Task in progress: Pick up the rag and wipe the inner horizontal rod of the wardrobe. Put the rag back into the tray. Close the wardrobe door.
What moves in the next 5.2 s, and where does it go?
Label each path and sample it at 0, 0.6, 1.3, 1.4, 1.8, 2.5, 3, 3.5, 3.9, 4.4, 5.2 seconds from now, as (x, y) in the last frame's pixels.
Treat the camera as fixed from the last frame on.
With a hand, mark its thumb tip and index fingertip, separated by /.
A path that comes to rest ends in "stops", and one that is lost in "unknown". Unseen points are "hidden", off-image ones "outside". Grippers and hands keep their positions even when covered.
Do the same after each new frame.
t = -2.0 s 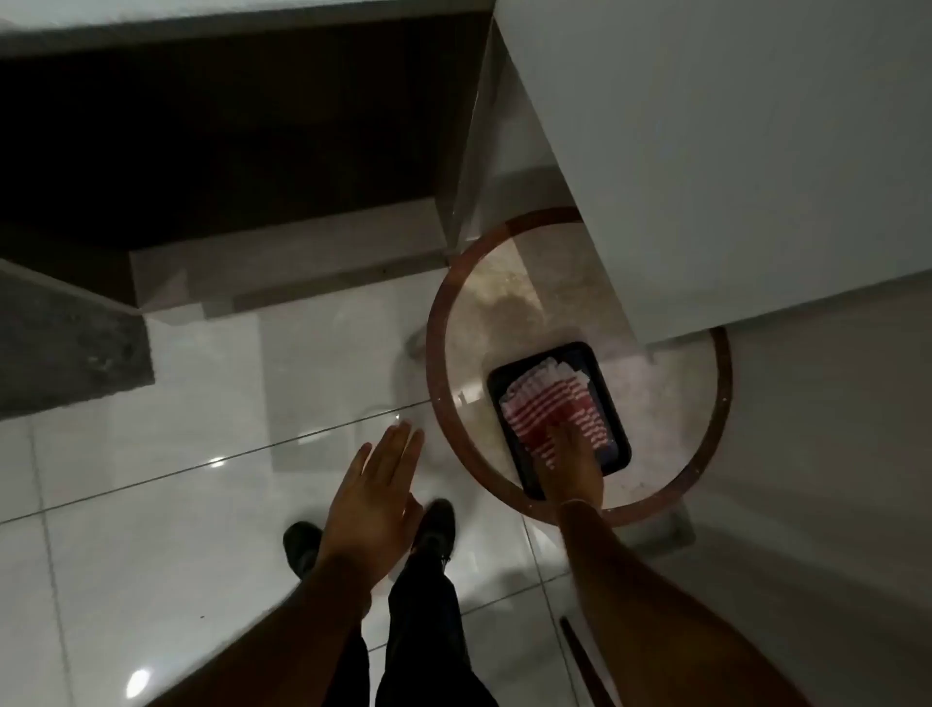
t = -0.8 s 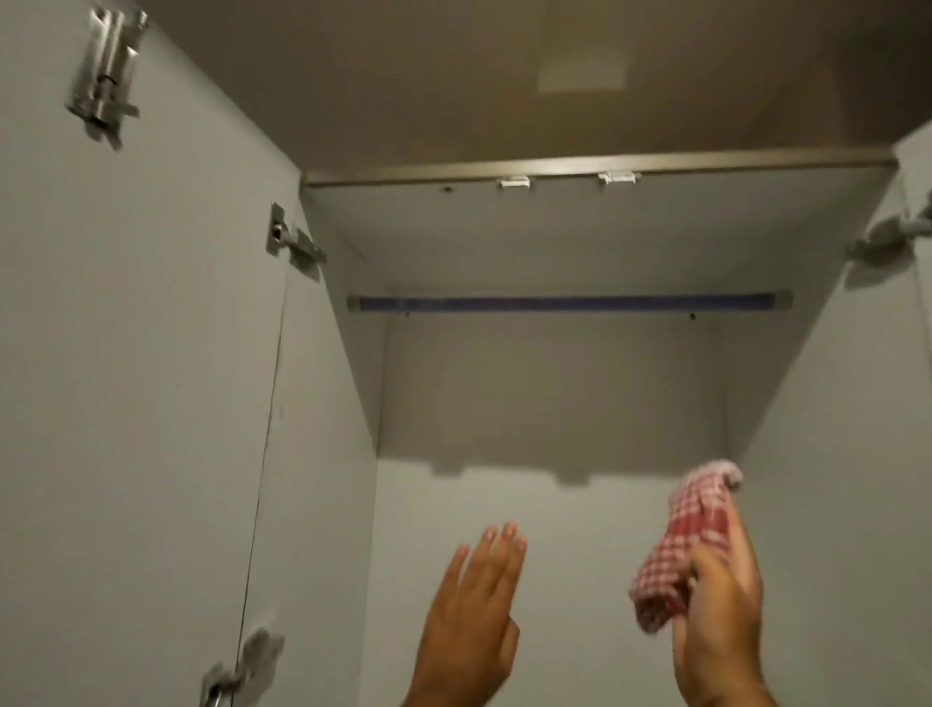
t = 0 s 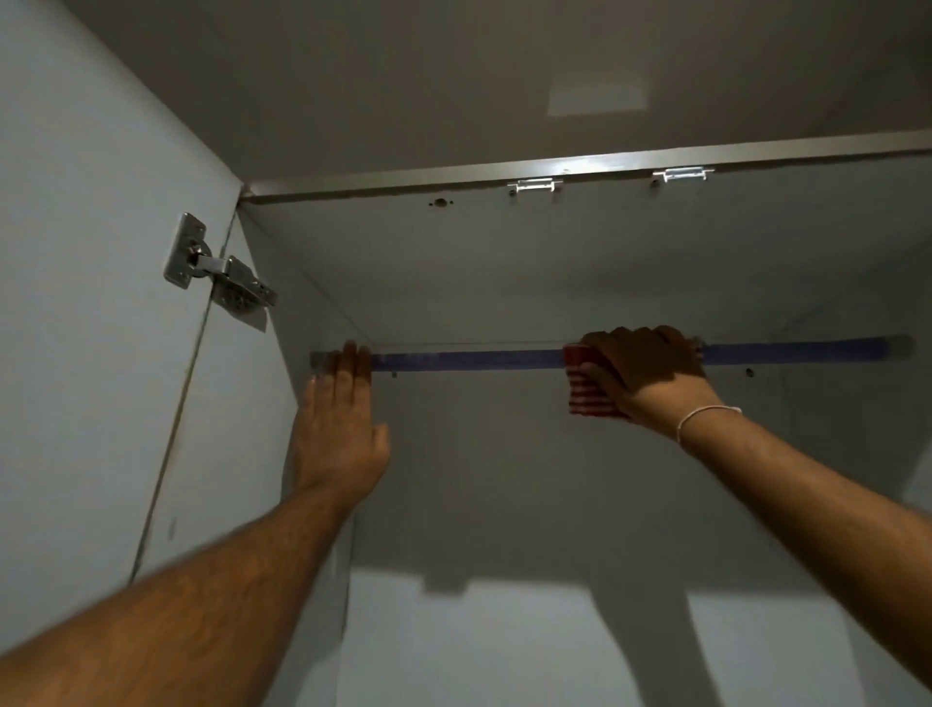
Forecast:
red and white checked rag: (619, 375) (386, 377) (539, 378) (601, 375) (823, 364) (861, 390) (714, 610) outside hidden hidden hidden
left hand: (377, 426)/(353, 351) (337, 387)/(304, 326) (378, 407)/(366, 356) (422, 403)/(413, 343) (495, 399)/(492, 346) (493, 447)/(489, 368) (484, 665)/(498, 562) outside unknown
right hand: (590, 364)/(593, 354) (353, 391)/(358, 352) (515, 369)/(527, 344) (575, 369)/(588, 344) (756, 370)/(793, 354) (843, 440)/(833, 409) (792, 558)/(690, 558) outside unknown

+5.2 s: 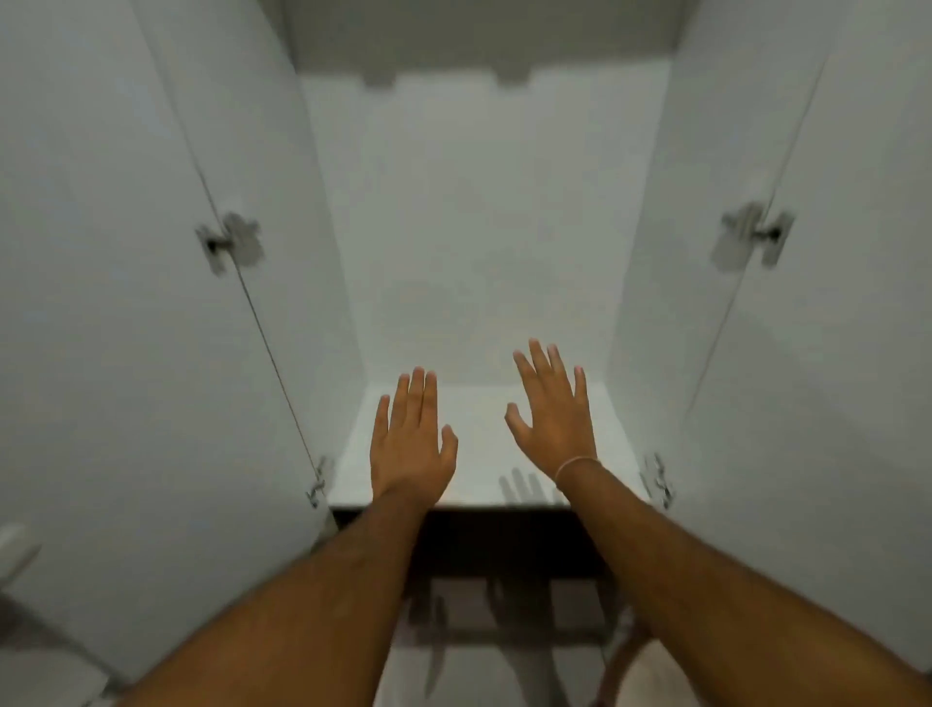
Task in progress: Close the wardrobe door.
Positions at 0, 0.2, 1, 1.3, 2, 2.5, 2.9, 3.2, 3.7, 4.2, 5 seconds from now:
brown and white wardrobe door with lock: (823, 379) (823, 379) (823, 379) outside (803, 37) (693, 4) hidden hidden hidden hidden outside
brown and white wardrobe door with slide bolt: (116, 350) (116, 350) (116, 350) (116, 350) (116, 350) (116, 350) (116, 350) (116, 350) (83, 162) (237, 88) (332, 110)
left hand: (447, 421)/(422, 372) (418, 264)/(387, 197) outside outside (829, 69)/outside (537, 104)/(523, 70) (160, 20)/outside unknown
right hand: (510, 399)/(523, 348) (493, 243)/(510, 170) unknown

